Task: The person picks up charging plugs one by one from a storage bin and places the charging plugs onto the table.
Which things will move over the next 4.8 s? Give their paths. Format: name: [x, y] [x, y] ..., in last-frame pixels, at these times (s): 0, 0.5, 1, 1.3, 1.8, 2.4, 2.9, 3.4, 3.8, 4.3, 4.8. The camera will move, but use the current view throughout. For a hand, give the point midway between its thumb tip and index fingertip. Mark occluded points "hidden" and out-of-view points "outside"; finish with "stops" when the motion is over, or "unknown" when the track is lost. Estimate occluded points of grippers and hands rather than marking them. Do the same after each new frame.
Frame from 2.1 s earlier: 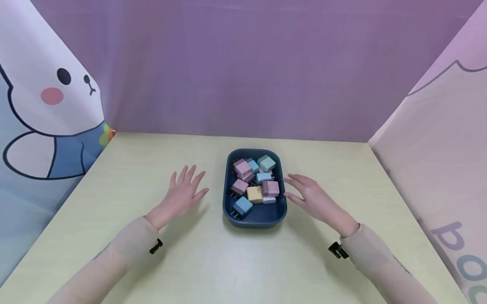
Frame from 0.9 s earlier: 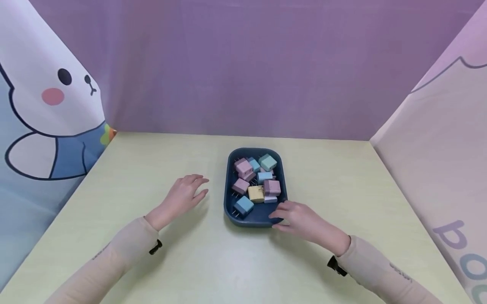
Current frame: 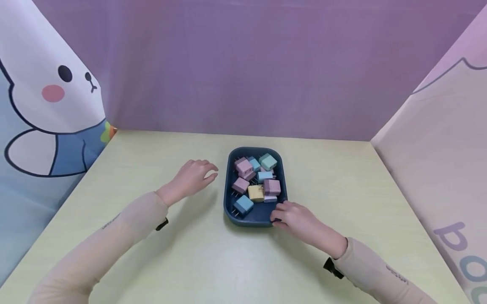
pink charging plug: [243, 166] [243, 166] [243, 166] [243, 166] [243, 166] hidden hidden [244, 169] [245, 169] [240, 166] [229, 161]
left hand: [215, 173] [226, 164] [236, 163] [243, 162] [250, 163] [250, 169] [248, 168] [250, 168] [252, 168] [247, 165] [233, 161]

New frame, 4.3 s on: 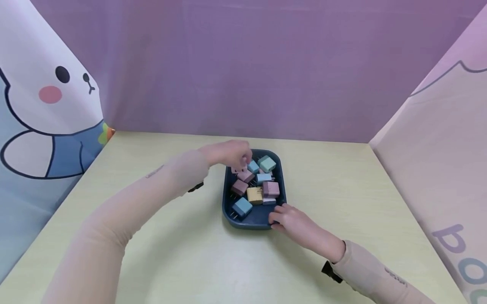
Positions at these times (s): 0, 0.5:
pink charging plug: [239, 167] [227, 163]
left hand: [246, 166] [232, 162]

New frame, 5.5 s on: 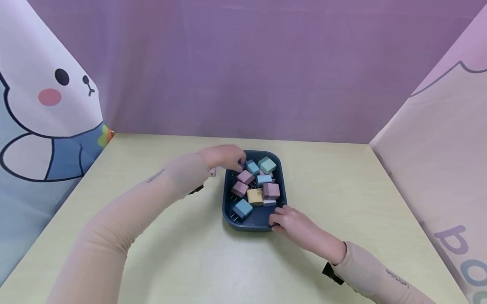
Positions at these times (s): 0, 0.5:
left hand: [242, 168] [259, 173]

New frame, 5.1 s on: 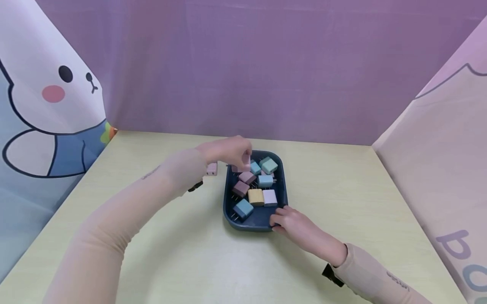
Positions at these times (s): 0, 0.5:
pink charging plug: [242, 165] [229, 160]
left hand: [247, 166] [236, 159]

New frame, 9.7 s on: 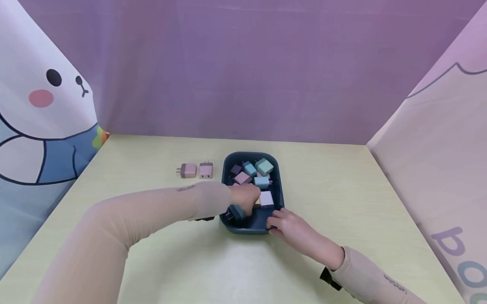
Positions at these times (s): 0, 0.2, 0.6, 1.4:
blue charging plug: [237, 212] [236, 207] [237, 198] [223, 180]
left hand: [250, 211] [248, 207] [248, 196] [232, 175]

